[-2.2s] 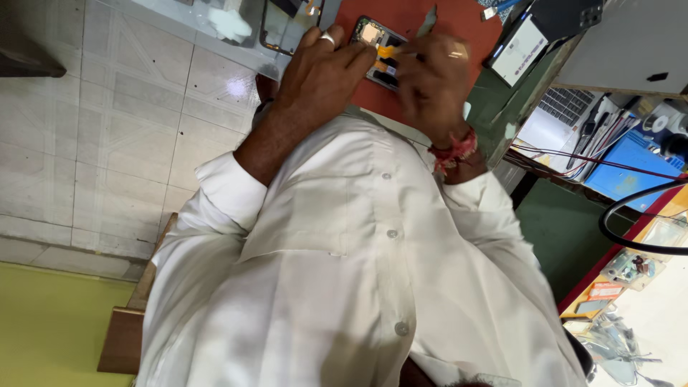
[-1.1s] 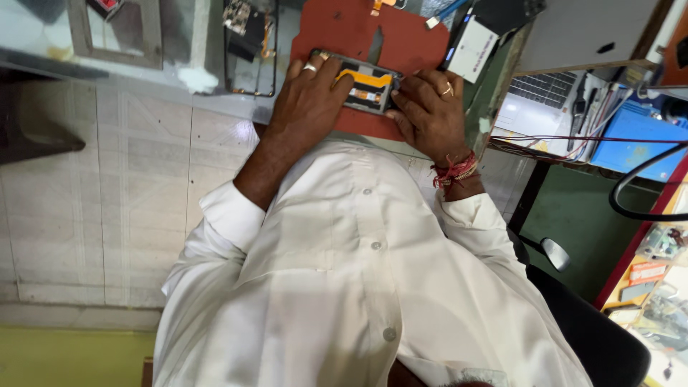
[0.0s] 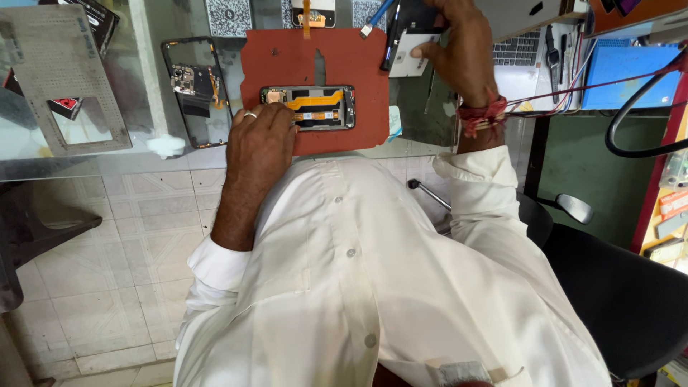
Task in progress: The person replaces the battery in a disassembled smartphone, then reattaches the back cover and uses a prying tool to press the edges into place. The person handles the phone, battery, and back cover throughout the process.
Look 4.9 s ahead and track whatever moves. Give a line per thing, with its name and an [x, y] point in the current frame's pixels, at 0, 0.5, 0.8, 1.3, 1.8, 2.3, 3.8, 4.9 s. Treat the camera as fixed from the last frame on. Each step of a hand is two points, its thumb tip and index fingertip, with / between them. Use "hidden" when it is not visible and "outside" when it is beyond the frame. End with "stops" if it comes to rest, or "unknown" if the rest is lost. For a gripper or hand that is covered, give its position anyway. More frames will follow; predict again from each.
white-labelled phone battery: [412, 54] [326, 135] [311, 163] [309, 157] [304, 132] [326, 122] [360, 96] [332, 107]
left hand: [295, 128]/[290, 117] [322, 131]/[330, 121] [312, 159]/[309, 155] [274, 145]/[276, 114] [304, 154]/[290, 111] [319, 147]/[318, 101] [328, 151]/[309, 124] [313, 143]/[298, 137]
right hand: [411, 54]/outside [335, 152]/[343, 113] [343, 138]/[341, 111] [331, 141]/[326, 131] [331, 124]/[331, 106] [349, 128]/[347, 114] [352, 130]/[368, 94] [337, 133]/[335, 107]

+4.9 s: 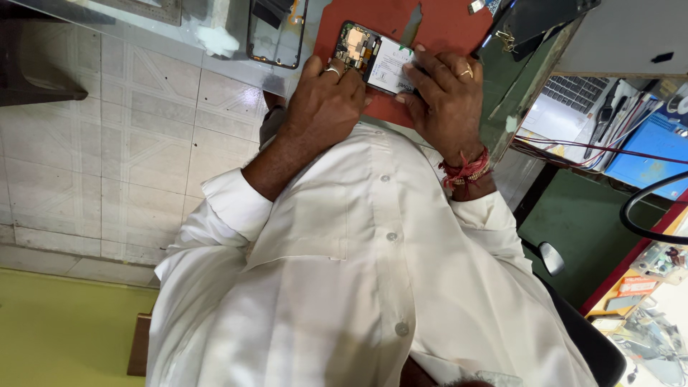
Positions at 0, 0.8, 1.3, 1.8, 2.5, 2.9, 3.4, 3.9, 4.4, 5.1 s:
opened smartphone body: [382, 62] [374, 60] [366, 66] [381, 75] [377, 74] [376, 74] [364, 73] stops
left hand: [368, 98]/[354, 86] [347, 92]/[346, 83] [349, 96]/[342, 85] [347, 89]/[348, 78] [347, 92]/[354, 75] [347, 89]/[351, 73] stops
right hand: [397, 97]/[409, 69] [391, 95]/[404, 67] [373, 69]/[374, 45] [419, 100]/[419, 95] [406, 111]/[415, 81] [406, 111]/[415, 81] [387, 85]/[376, 67] [374, 71]/[358, 51] [380, 75]/[356, 56] [381, 76]/[372, 45]

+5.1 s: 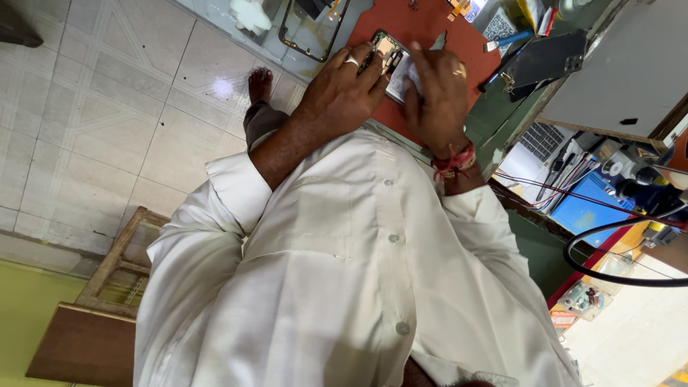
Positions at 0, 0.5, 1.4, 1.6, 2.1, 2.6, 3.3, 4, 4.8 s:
left hand: [377, 87]/[379, 71] [378, 86]/[384, 69] [380, 95]/[392, 78] [380, 95]/[391, 79] [380, 94]/[389, 78] [380, 92]/[388, 77] [381, 92]/[387, 76] [379, 95]/[384, 76] [383, 89]/[381, 73]
right hand: [412, 81]/[410, 49] [433, 113]/[435, 90] [424, 124]/[439, 93] [419, 129]/[438, 96] [417, 135]/[440, 93] [415, 141]/[437, 94] [414, 144]/[436, 94] [420, 93]/[425, 75] [398, 50]/[416, 48]

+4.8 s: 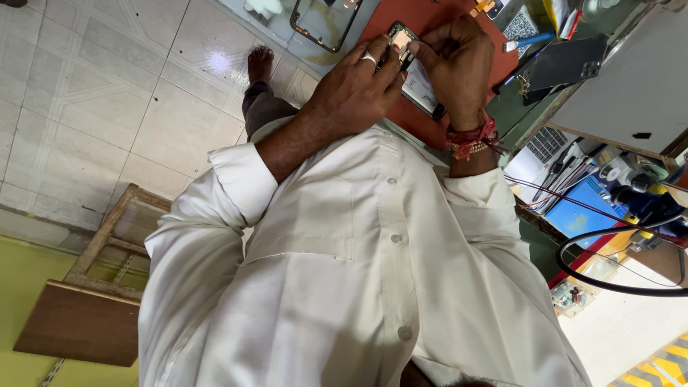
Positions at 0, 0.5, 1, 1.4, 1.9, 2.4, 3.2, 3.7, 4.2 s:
opened smartphone body: [414, 73] [416, 71] [415, 70] [415, 70] [422, 71] [415, 63] [409, 54] [408, 45] [403, 51]
left hand: [395, 85]/[393, 68] [394, 86]/[397, 66] [395, 83]/[396, 65] [396, 81]/[395, 64] [396, 84]/[400, 62] [395, 81]/[397, 61] [396, 92]/[397, 75] [389, 99]/[397, 77] [388, 96]/[394, 84]
right hand: [411, 45]/[430, 44] [411, 41]/[426, 40] [409, 42]/[427, 40] [409, 41]/[426, 39] [422, 40]/[430, 34] [423, 63]/[411, 45] [421, 61]/[409, 39] [415, 54]/[409, 34] [409, 62]/[406, 42]

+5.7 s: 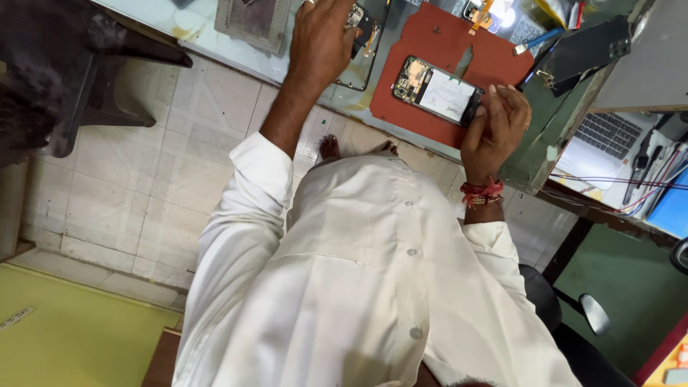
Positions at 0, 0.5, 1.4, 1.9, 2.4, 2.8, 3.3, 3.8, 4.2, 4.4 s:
black hollow phone frame: [360, 45] [360, 45] [366, 48] [434, 119] [426, 102] [413, 109] [407, 112] [400, 113] stops
black motherboard cover plate: [359, 26] [346, 32] [325, 27] [311, 24] hidden hidden hidden hidden hidden hidden
left hand: [358, 33]/outside [342, 16]/outside unknown
right hand: [484, 110]/[488, 87] [473, 106]/[478, 84] [375, 93]/[375, 87] [468, 150]/[462, 150] [418, 123]/[428, 107] [418, 102]/[422, 94] [421, 95]/[420, 94] [427, 95]/[417, 88] [426, 101]/[414, 88] [426, 99]/[412, 86]

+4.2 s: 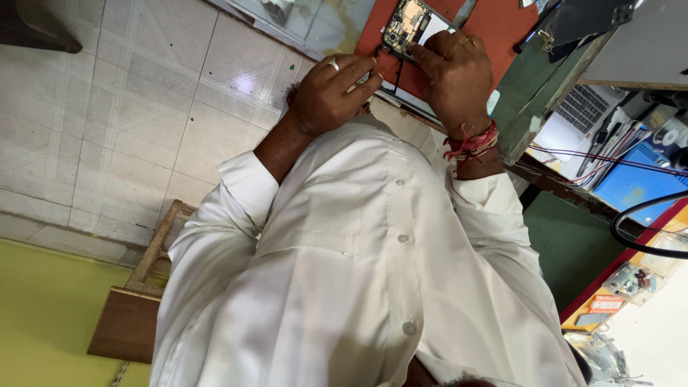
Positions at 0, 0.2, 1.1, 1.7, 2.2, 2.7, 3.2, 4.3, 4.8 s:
black hollow phone frame: [409, 86] [409, 85] [407, 83] [410, 86] [410, 81] [408, 81] [411, 79] [409, 71] [409, 71]
left hand: [369, 92]/[376, 74] [369, 95]/[375, 75] [371, 97]/[376, 79] [370, 94]/[376, 77] [366, 85]/[374, 72] [364, 82]/[372, 71] [365, 82]/[369, 68] outside unknown
right hand: [425, 65]/[414, 49] [426, 63]/[412, 46] [418, 59]/[413, 45] [436, 50]/[423, 39] [473, 74]/[475, 27] [459, 90]/[471, 39] [461, 80]/[477, 27] [424, 103]/[442, 79] [469, 86]/[482, 68]

